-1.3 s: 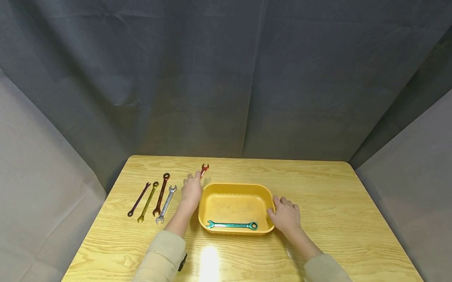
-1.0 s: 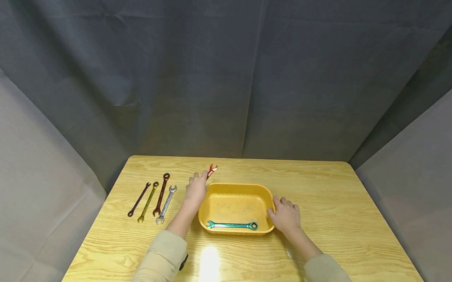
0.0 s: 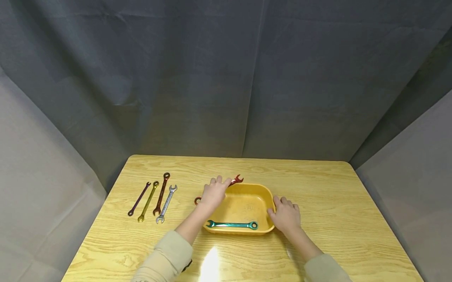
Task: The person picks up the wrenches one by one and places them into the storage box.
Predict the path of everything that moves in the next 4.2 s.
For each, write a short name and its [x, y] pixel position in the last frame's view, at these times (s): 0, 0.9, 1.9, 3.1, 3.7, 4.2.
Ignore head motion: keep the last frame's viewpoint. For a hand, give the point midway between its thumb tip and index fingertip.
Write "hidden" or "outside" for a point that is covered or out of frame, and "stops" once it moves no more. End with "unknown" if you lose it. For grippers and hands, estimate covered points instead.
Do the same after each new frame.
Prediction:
red combination wrench: [219, 190] [231, 200] [234, 210] [235, 215] stops
left hand: [234, 187] [244, 196] [246, 207] [250, 214] stops

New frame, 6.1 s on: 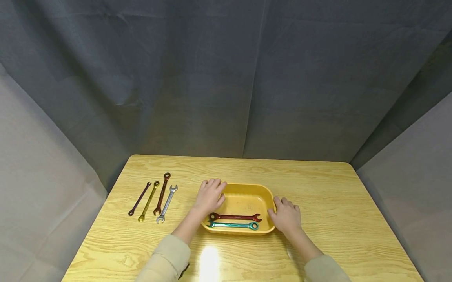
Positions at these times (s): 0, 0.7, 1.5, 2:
left hand: [232, 188] [216, 183] [197, 186] [187, 189]

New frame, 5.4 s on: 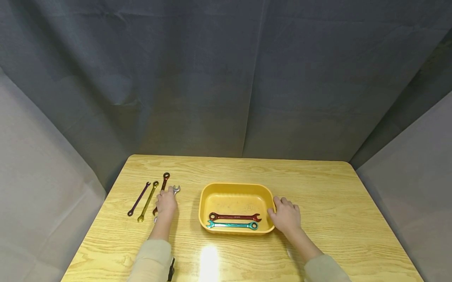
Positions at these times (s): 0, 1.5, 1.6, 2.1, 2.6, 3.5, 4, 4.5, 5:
silver open-ended wrench: [166, 205] [180, 196] [181, 195] [191, 193] [201, 193] [215, 194] [221, 195] [224, 198] [226, 201]
left hand: [181, 192] [199, 185] [201, 186] [210, 186] [220, 188] [233, 192] [238, 194] [242, 196] [243, 200]

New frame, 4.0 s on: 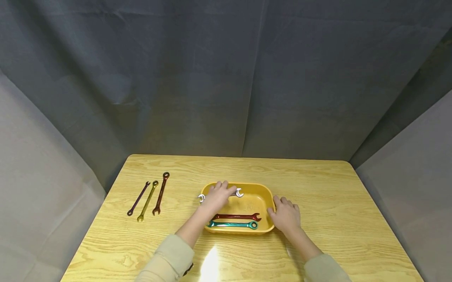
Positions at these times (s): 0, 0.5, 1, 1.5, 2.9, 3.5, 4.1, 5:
silver open-ended wrench: [220, 195] [224, 197] [225, 200] [225, 202] [226, 207] stops
left hand: [238, 194] [242, 196] [243, 200] [242, 203] [243, 208] [241, 210] [242, 210] [246, 204]

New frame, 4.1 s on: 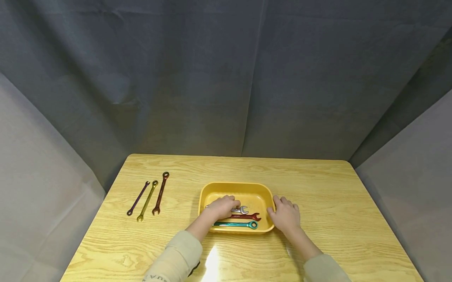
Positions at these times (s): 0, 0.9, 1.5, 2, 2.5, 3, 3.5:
left hand: [242, 209] [245, 204] [241, 195] [231, 186] [217, 182] [202, 180] [191, 179]

